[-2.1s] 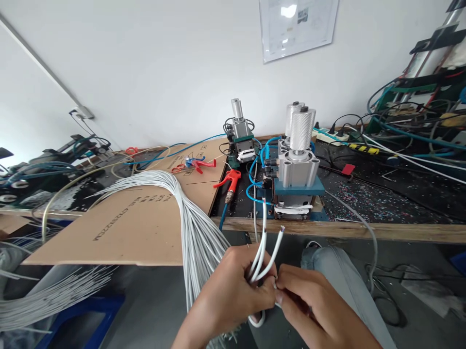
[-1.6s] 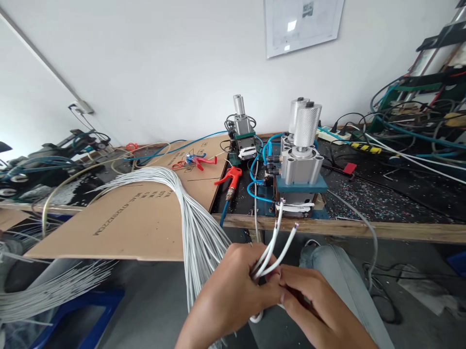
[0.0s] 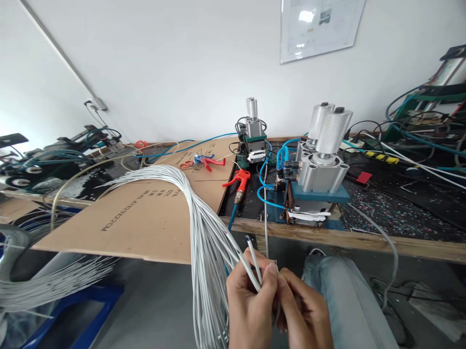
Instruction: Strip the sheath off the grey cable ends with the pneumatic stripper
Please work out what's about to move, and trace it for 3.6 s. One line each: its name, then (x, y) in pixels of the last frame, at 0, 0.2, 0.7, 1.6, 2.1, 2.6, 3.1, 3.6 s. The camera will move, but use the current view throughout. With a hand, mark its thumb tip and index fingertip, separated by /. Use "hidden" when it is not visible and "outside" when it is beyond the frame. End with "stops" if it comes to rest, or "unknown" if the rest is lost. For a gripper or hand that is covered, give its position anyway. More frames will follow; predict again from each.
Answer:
grey cable: (277, 310) (283, 318) (285, 321) (281, 315) (276, 308) (273, 312) (271, 319) (271, 323)
left hand: (272, 261)/(271, 279) (276, 273)/(273, 280) (283, 266)/(278, 284) (285, 261)/(281, 275) (275, 264)/(275, 280) (269, 267)/(265, 274) (268, 270)/(264, 280) (271, 273)/(267, 287)
right hand: (278, 274)/(278, 312) (277, 281)/(286, 317) (282, 277)/(288, 317) unknown

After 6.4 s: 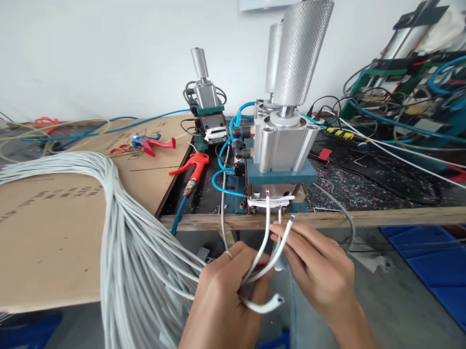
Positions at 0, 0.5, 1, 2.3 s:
bunch of grey cables: (256, 269) (210, 264) (200, 272) (190, 277)
left hand: (265, 262)/(265, 292) (240, 239)/(248, 264) (227, 240)/(234, 282) (225, 247)/(232, 290)
right hand: (283, 236)/(270, 229) (285, 228)/(273, 219) (288, 225)/(275, 216) (286, 224)/(275, 214)

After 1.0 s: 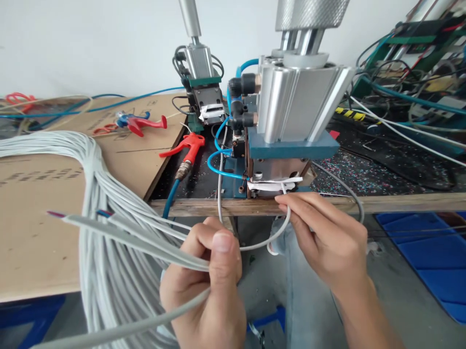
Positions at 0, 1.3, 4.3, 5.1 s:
bunch of grey cables: (186, 264) (171, 271) hidden hidden
grey cable: hidden hidden (201, 268) (278, 332)
left hand: (220, 225)/(229, 274) (217, 234)/(226, 283) unknown
right hand: (291, 209)/(277, 199) (289, 209)/(277, 197) (205, 277)/(210, 283) outside/(288, 347)

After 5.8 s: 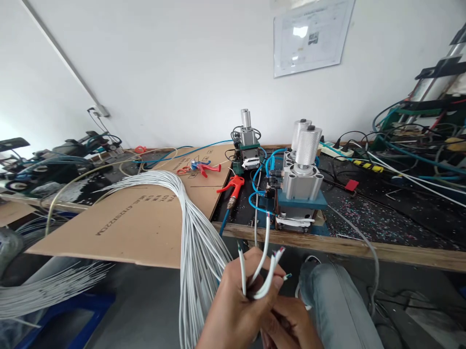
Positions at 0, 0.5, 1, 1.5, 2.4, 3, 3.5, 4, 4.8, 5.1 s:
bunch of grey cables: (258, 283) (256, 280) (254, 278) (260, 274) (250, 279) (238, 277) (239, 273) (238, 277) (239, 280) (239, 282)
grey cable: (280, 283) (266, 313) (266, 319) (275, 325) (270, 338) (259, 331) (262, 334) (258, 324) (259, 319) (259, 319)
left hand: (278, 277)/(280, 288) (271, 278)/(272, 284) (271, 276)/(269, 287) (264, 291)/(264, 293) (267, 294)/(259, 300) (259, 276)/(253, 291) (263, 283)/(258, 292) (265, 267)/(261, 287) (261, 272)/(260, 290) (256, 270)/(258, 291)

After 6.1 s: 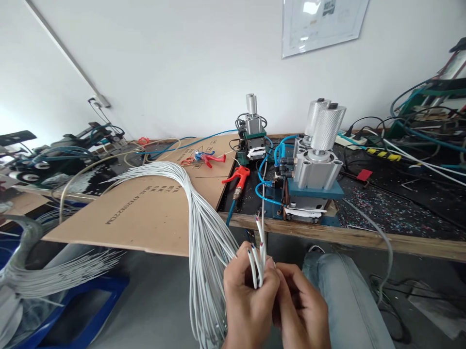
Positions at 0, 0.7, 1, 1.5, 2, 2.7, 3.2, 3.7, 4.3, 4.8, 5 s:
bunch of grey cables: (257, 269) (262, 269) (262, 269) (263, 267) (269, 268) (258, 272) (262, 272) (268, 269) (277, 247) (273, 249) (258, 257)
grey cable: (275, 301) (274, 310) (274, 306) (279, 315) (286, 314) (276, 293) (275, 311) (279, 311) (303, 271) (308, 248) (308, 246)
left hand: (267, 258)/(269, 277) (276, 259)/(272, 276) (285, 260)/(272, 275) (277, 268)/(275, 274) (274, 277)/(274, 282) (272, 261)/(268, 282) (282, 259)/(273, 278) (288, 259)/(279, 273) (298, 243)/(295, 253) (287, 243)/(288, 270) (272, 237)/(275, 270)
right hand: (274, 270)/(263, 283) (278, 271)/(266, 287) (277, 271)/(265, 285) (278, 277)/(267, 289) (285, 285)/(281, 303) (276, 275)/(262, 282) (280, 274)/(265, 279) (282, 271)/(270, 280) (311, 262)/(301, 254) (315, 239)/(307, 231) (316, 236)/(308, 231)

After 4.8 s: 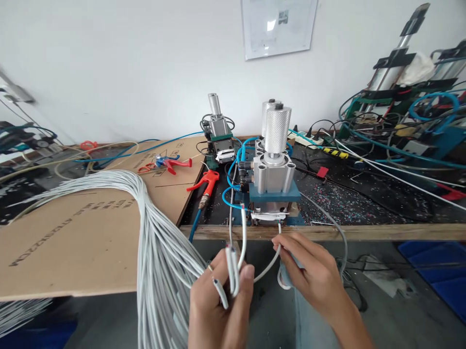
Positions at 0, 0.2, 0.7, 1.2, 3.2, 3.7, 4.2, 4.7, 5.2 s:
bunch of grey cables: (233, 273) (213, 290) (196, 307) (196, 309) (216, 293) (228, 299) (16, 306) hidden hidden
grey cable: (272, 263) (272, 261) (269, 254) (268, 255) outside (255, 324) outside hidden hidden
grey cable: hidden hidden hidden hidden hidden hidden hidden (217, 288) (254, 318)
left hand: (248, 263)/(251, 295) (230, 261)/(235, 300) (222, 267)/(227, 309) (221, 270)/(225, 311) (251, 280)/(245, 295) (258, 312)/(254, 290) (40, 300)/(86, 344) unknown
right hand: (281, 248)/(272, 241) (281, 245)/(273, 241) (281, 235)/(272, 233) (280, 233)/(271, 229) unknown

